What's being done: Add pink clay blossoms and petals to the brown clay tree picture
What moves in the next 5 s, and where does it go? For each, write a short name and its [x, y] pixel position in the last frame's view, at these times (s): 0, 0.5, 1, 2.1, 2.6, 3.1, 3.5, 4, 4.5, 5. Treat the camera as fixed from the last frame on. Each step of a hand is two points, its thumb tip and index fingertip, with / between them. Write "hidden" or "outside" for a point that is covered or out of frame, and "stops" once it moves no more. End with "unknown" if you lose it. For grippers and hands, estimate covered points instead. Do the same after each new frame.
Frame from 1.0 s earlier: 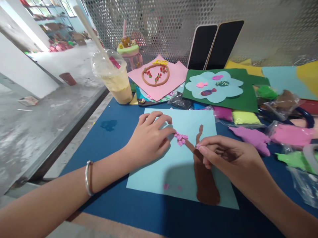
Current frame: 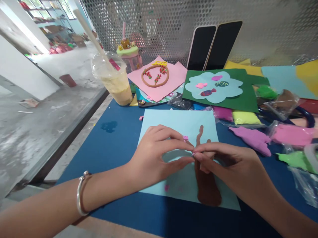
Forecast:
small pink clay bit: [194, 153] [192, 154] [192, 155] [197, 147] [197, 147] [197, 147] [197, 147] [195, 148] [194, 153] [187, 143]
left hand: [193, 159]/[194, 152] [187, 154]/[192, 154] [193, 155]/[193, 155] [161, 137]/[178, 135] [167, 139]/[181, 136] [168, 134]/[176, 130] [168, 139]/[181, 137] [179, 139]/[188, 139] [193, 153]/[195, 151] [188, 146]/[187, 146]
right hand: [194, 154]/[193, 156] [193, 158]/[187, 157] [193, 156]/[190, 159] [200, 149]/[197, 153] [198, 150]/[195, 153] [199, 147]/[198, 153] [198, 147]/[197, 154] [195, 150]/[195, 155] [193, 158]/[193, 158] [197, 154]/[193, 154]

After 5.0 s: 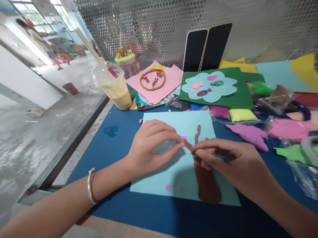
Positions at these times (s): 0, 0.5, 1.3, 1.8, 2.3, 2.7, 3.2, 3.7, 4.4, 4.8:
large lilac-pink clay lump: [250, 134] [250, 134] [250, 134] [250, 134] [250, 134] [250, 134] [250, 134] [251, 131] [252, 125] [261, 150]
small pink clay bit: [183, 142] [177, 137] [177, 136] [176, 137] [175, 140] [176, 138] [145, 172] [159, 166] [209, 157] hidden
left hand: [184, 145]/[184, 145] [176, 136]/[177, 138] [182, 139]/[181, 135] [177, 137]/[180, 136] [181, 143]/[179, 147] [182, 141]/[182, 132] unknown
right hand: [194, 152]/[192, 153] [199, 144]/[198, 149] [206, 134]/[203, 138] [214, 132]/[209, 134] [213, 133]/[209, 135] [213, 132]/[207, 135] [214, 134]/[205, 136] [225, 127]/[216, 130] [240, 125]/[229, 123] [227, 144]/[210, 142]

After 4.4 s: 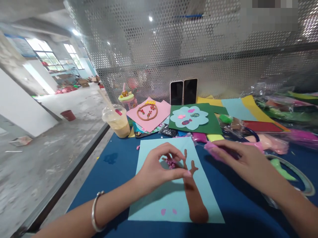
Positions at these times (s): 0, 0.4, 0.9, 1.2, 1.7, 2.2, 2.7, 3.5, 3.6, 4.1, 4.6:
large lilac-pink clay lump: [215, 149] [213, 167] [222, 159] [202, 165] stops
left hand: [198, 176]/[185, 164] [223, 165]/[193, 159] [195, 138]/[182, 150] [201, 147]/[184, 157] [196, 171]/[174, 165] [196, 168]/[178, 165] [195, 162]/[182, 160] [186, 153]/[178, 146] [183, 150]/[177, 147] [180, 148]/[181, 145] [182, 152]/[179, 155]
right hand: [211, 149]/[207, 148] [203, 164]/[194, 164] [209, 155]/[205, 155] [211, 150]/[205, 144] [185, 164]/[178, 169] [193, 169]/[192, 170] [197, 156]/[200, 162] [199, 153]/[193, 151] [200, 152]/[194, 151] [199, 155]/[199, 152] [200, 156]/[210, 161]

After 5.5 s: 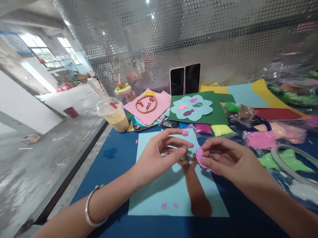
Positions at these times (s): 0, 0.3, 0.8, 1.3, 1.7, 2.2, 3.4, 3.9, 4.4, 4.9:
large lilac-pink clay lump: [203, 159] [203, 159] [203, 159] [203, 159] [203, 159] [203, 159] hidden [222, 154] [228, 145] [228, 145]
flattened pink clay piece: [185, 133] [185, 144] [180, 147] [176, 144] [176, 145] [176, 148] [163, 140] [162, 139] [169, 144] [172, 145]
tiny pink clay petal: hidden hidden hidden [199, 156] [198, 159] [196, 157] [185, 148] [182, 144] [192, 150] hidden
left hand: [190, 150]/[187, 137] [195, 171]/[188, 148] [188, 178]/[181, 151] [182, 173]/[176, 148] [179, 174]/[177, 149] [190, 169]/[175, 150] [171, 157]/[163, 142] [166, 156]/[163, 142] [169, 165]/[169, 147] [173, 165]/[172, 148]
right hand: [198, 159]/[203, 151] [195, 163]/[199, 157] [195, 156]/[198, 153] [196, 160]/[198, 154] [200, 159]/[195, 154] [198, 160]/[197, 163] unknown

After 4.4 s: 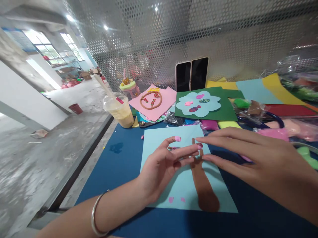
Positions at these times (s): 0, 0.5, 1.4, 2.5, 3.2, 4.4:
tiny pink clay petal: [199, 146] hidden hidden [226, 164] stops
right hand: [216, 150]/[198, 148] [225, 153]/[210, 153] [240, 174]/[222, 166] [251, 171]/[234, 164] [250, 172]/[229, 168] [248, 171]/[229, 168]

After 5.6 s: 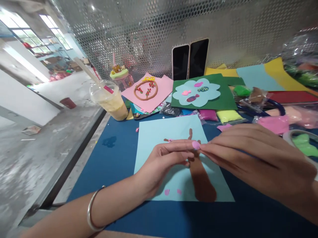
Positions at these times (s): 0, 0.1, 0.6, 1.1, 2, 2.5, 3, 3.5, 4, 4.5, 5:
large lilac-pink clay lump: [226, 127] [226, 127] [226, 127] [226, 127] [226, 127] [226, 127] [226, 127] [226, 127] [235, 129] [250, 132] [262, 133]
flattened pink clay piece: [196, 145] [196, 145] [195, 148] [190, 140] [190, 139] [189, 138] [189, 138] [189, 137] [204, 147] hidden hidden
left hand: [195, 155]/[202, 147] [196, 155]/[203, 147] [201, 156]/[201, 153] [193, 148]/[194, 142] [193, 148]/[193, 141] [192, 146]/[192, 141] [192, 147]/[193, 142] [191, 147]/[193, 141] [200, 162]/[210, 153] [208, 171]/[231, 161] [213, 161]/[232, 153]
right hand: [217, 152]/[198, 150] [221, 154]/[197, 151] [220, 158]/[206, 158] [224, 146]/[218, 148] [241, 153]/[222, 154] [240, 152]/[221, 149] [240, 152]/[222, 152] [239, 150]/[220, 147] [237, 140]/[220, 137] [241, 127]/[225, 126] [242, 127]/[226, 125]

